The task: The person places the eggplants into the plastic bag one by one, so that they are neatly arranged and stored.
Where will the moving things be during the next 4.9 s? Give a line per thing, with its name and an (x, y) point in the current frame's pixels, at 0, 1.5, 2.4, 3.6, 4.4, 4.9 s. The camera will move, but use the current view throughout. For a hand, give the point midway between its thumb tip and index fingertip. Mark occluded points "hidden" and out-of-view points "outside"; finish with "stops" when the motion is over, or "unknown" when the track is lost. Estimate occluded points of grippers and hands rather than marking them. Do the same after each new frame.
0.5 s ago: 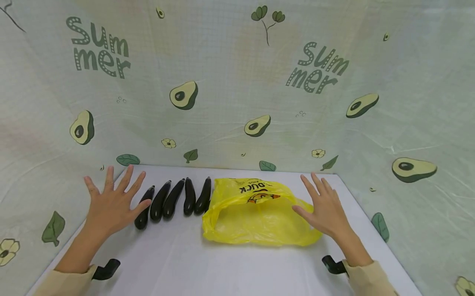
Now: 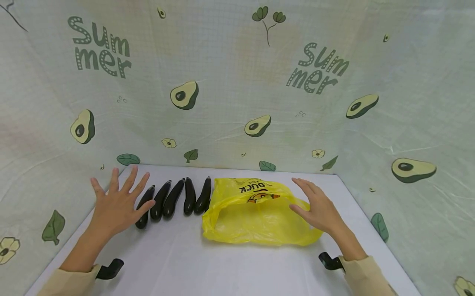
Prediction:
dark purple eggplant: (145, 207) (145, 207) (145, 207) (146, 205) (148, 204) (148, 198)
left hand: (149, 190) (154, 198) (145, 203) (145, 210) (146, 210) (146, 203)
right hand: (295, 195) (290, 207) stops

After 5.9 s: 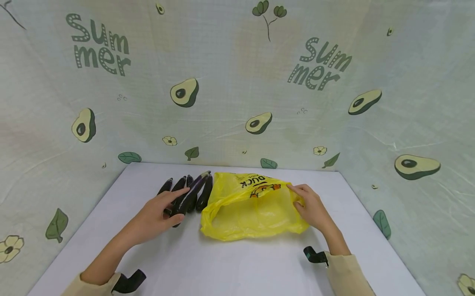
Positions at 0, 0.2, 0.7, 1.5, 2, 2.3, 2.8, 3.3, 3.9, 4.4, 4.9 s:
dark purple eggplant: (189, 197) (196, 203) (212, 212) (219, 212) (224, 206) (225, 206) (226, 204) (226, 202) (227, 199) (229, 197) (229, 195)
left hand: (186, 205) (192, 210) (209, 221) (219, 219) (225, 211) (226, 210) (225, 210) (227, 207) stops

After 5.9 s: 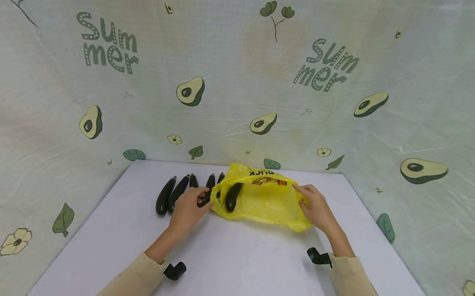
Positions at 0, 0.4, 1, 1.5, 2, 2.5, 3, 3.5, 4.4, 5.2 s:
dark purple eggplant: (164, 196) (164, 196) (164, 196) (161, 197) (161, 196) (161, 195) (160, 190) (168, 186) (199, 197) (229, 202)
left hand: (210, 199) (179, 193) (158, 199) (160, 204) (162, 203) (157, 204) (152, 201) (161, 198) (190, 207) (223, 210)

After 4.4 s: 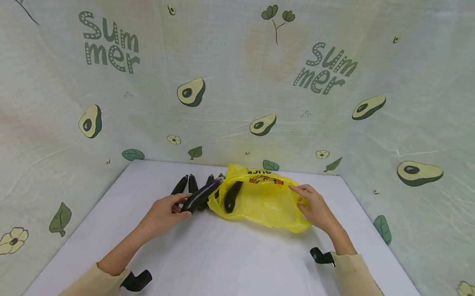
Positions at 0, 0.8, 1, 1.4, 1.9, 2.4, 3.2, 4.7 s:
dark purple eggplant: (200, 196) (229, 202) (233, 200) (240, 196) (241, 200) (242, 195) stops
left hand: (190, 207) (222, 211) (227, 208) (235, 206) (236, 207) (238, 205) (240, 202) (217, 194)

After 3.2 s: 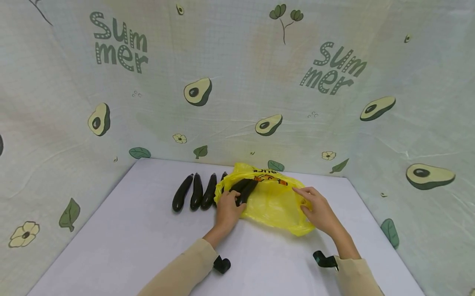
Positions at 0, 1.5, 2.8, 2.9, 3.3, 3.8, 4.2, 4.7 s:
left hand: (245, 201) (223, 194) (179, 198) (179, 198) (180, 200) (176, 201) (173, 200) (180, 198)

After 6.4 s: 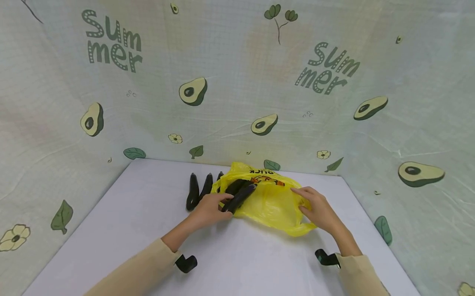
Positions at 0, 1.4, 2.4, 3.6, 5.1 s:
dark purple eggplant: (238, 199) (251, 195) stops
left hand: (234, 209) (250, 203) (249, 198) (225, 187) (190, 194)

